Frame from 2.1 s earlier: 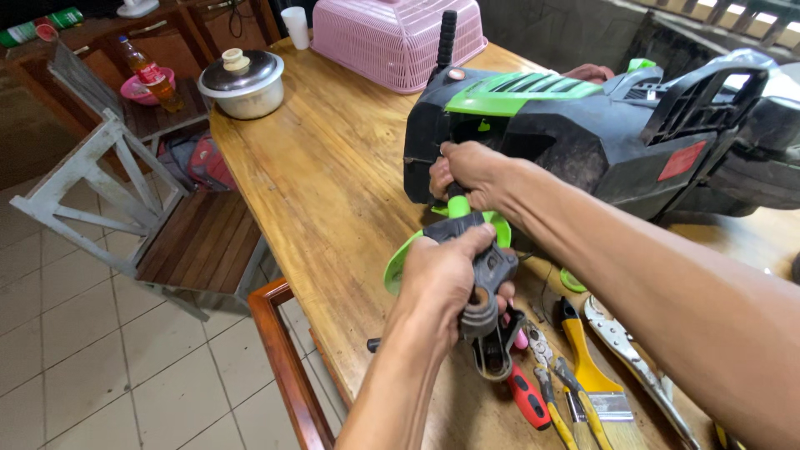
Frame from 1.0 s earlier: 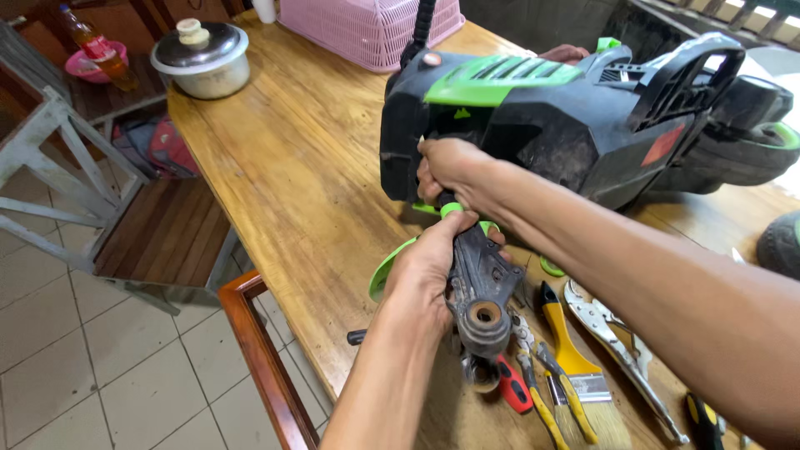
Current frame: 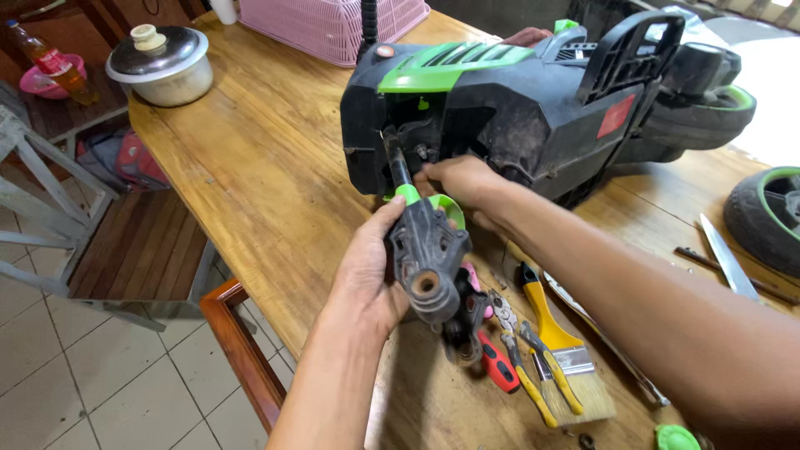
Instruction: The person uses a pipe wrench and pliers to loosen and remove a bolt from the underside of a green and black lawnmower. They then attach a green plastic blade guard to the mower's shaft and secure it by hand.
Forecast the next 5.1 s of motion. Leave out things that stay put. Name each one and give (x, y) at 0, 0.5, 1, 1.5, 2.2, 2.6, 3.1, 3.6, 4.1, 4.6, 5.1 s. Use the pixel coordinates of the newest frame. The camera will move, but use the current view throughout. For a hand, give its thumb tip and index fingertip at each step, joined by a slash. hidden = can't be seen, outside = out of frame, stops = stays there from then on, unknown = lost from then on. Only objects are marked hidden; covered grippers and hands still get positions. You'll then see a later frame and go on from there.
black fork assembly with green plastic guard: (425, 244) (388, 234) (385, 240) (389, 233) (390, 233) (400, 231) (403, 232) (408, 240) (409, 253) (409, 246) (408, 234)
green and black mower body: (512, 110) (515, 127) (501, 124) (510, 119) (510, 114) (507, 108) (505, 113) (504, 115) (509, 120) (523, 138) (523, 138)
left hand: (398, 196)/(429, 203) (348, 229)/(382, 225) (408, 255)/(436, 276) (418, 249)/(439, 262) (348, 229)/(382, 250) (370, 182)/(411, 192) (373, 188)/(415, 198) (386, 186)/(408, 191) (385, 198)/(408, 202) (375, 199)/(422, 206) (317, 183)/(329, 210)
right hand: (424, 166)/(416, 182) (407, 193)/(391, 195) (395, 183)/(391, 193) (394, 182)/(392, 201) (378, 128)/(374, 155) (374, 119)/(374, 136) (375, 128)/(374, 147) (371, 145)/(374, 153) (372, 150)/(370, 166) (457, 213)/(446, 224) (472, 247)/(453, 271)

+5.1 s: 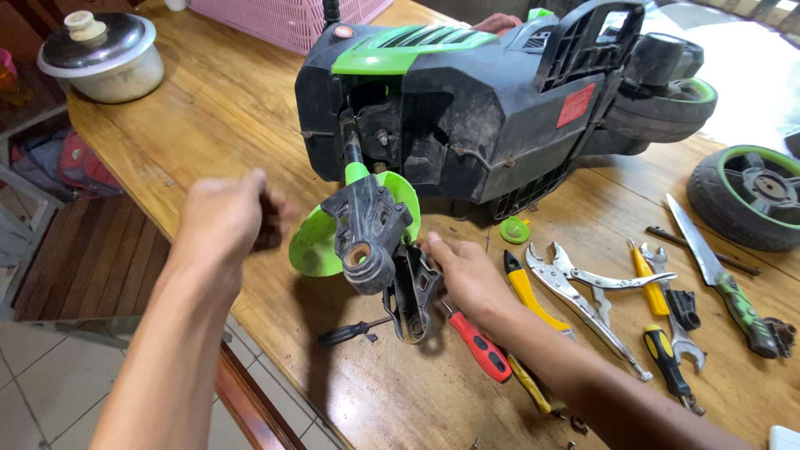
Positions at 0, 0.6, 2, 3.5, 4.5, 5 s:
black fork assembly with green plastic guard: (369, 222) (391, 229) (434, 254) (424, 273) (417, 255) (417, 244)
green and black mower body: (475, 112) (475, 112) (475, 112) (475, 112) (462, 130) (461, 127)
left hand: (270, 175)/(285, 202) (368, 150)/(380, 158) (373, 142)/(386, 160) (370, 151)/(379, 173) (396, 140)/(375, 160) (391, 137)/(378, 147)
right hand: (431, 232)/(415, 257) (404, 210)/(396, 233) (508, 225)/(448, 252) (470, 249)/(474, 252) (432, 261)/(447, 213) (407, 265)/(441, 201)

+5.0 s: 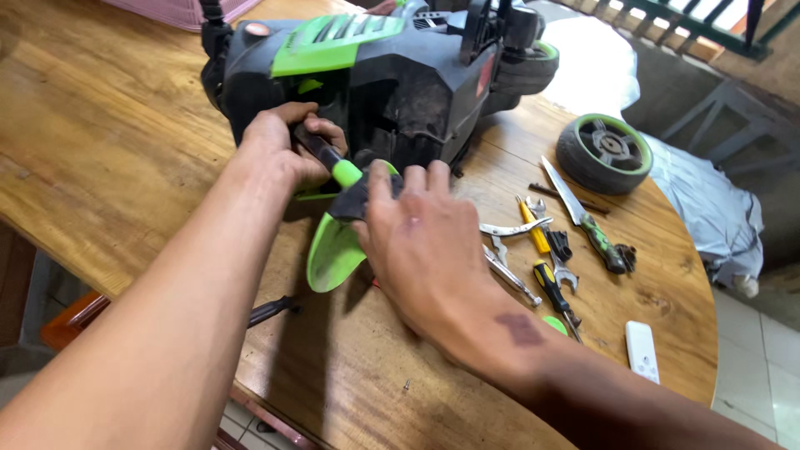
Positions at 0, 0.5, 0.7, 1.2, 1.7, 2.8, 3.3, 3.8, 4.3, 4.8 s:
black fork assembly with green plastic guard: (359, 212) (350, 212) (345, 208) (376, 215) (383, 213) (343, 203) (337, 211) (351, 233) (351, 242) (338, 228)
green and black mower body: (388, 85) (373, 74) (372, 74) (372, 87) (372, 87) (372, 87) (385, 82) (392, 91) (409, 101) (409, 101)
left hand: (309, 106)/(297, 118) (304, 106)/(288, 121) (302, 98)/(285, 117) (332, 208)/(303, 171) (406, 241)/(350, 172) (262, 138)/(284, 156) (284, 103)/(290, 122) (328, 167)/(338, 182) (316, 178)/(316, 201) (316, 159)/(322, 188)
right hand: (357, 230)/(381, 161) (346, 214)/(377, 152) (337, 217)/(371, 161) (408, 214)/(387, 218) (387, 214)/(369, 220) (317, 226)/(369, 166) (356, 196)/(372, 187) (364, 236)/(372, 190) (370, 241)/(388, 190) (453, 245)/(451, 231)

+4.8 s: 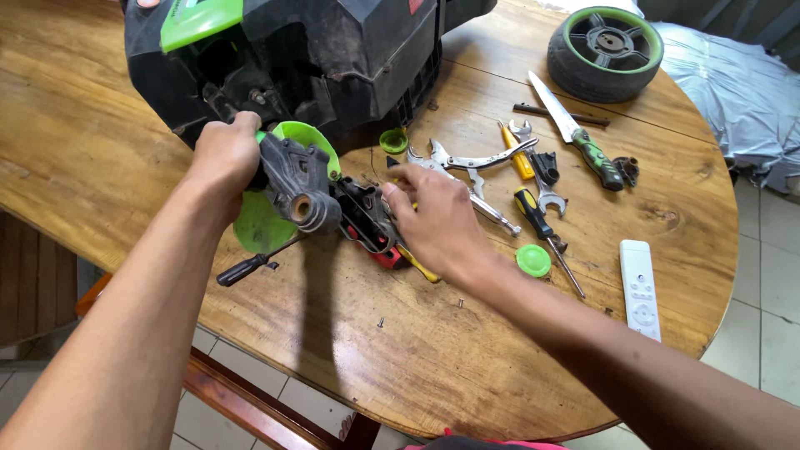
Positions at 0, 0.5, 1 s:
black fork assembly with green plastic guard: (290, 181) (295, 177) (296, 200)
left hand: (254, 113)/(270, 143) (253, 93)/(265, 94) (241, 115)/(250, 119)
right hand: (384, 188)/(393, 175) (358, 204)/(363, 219) (353, 207)/(367, 217)

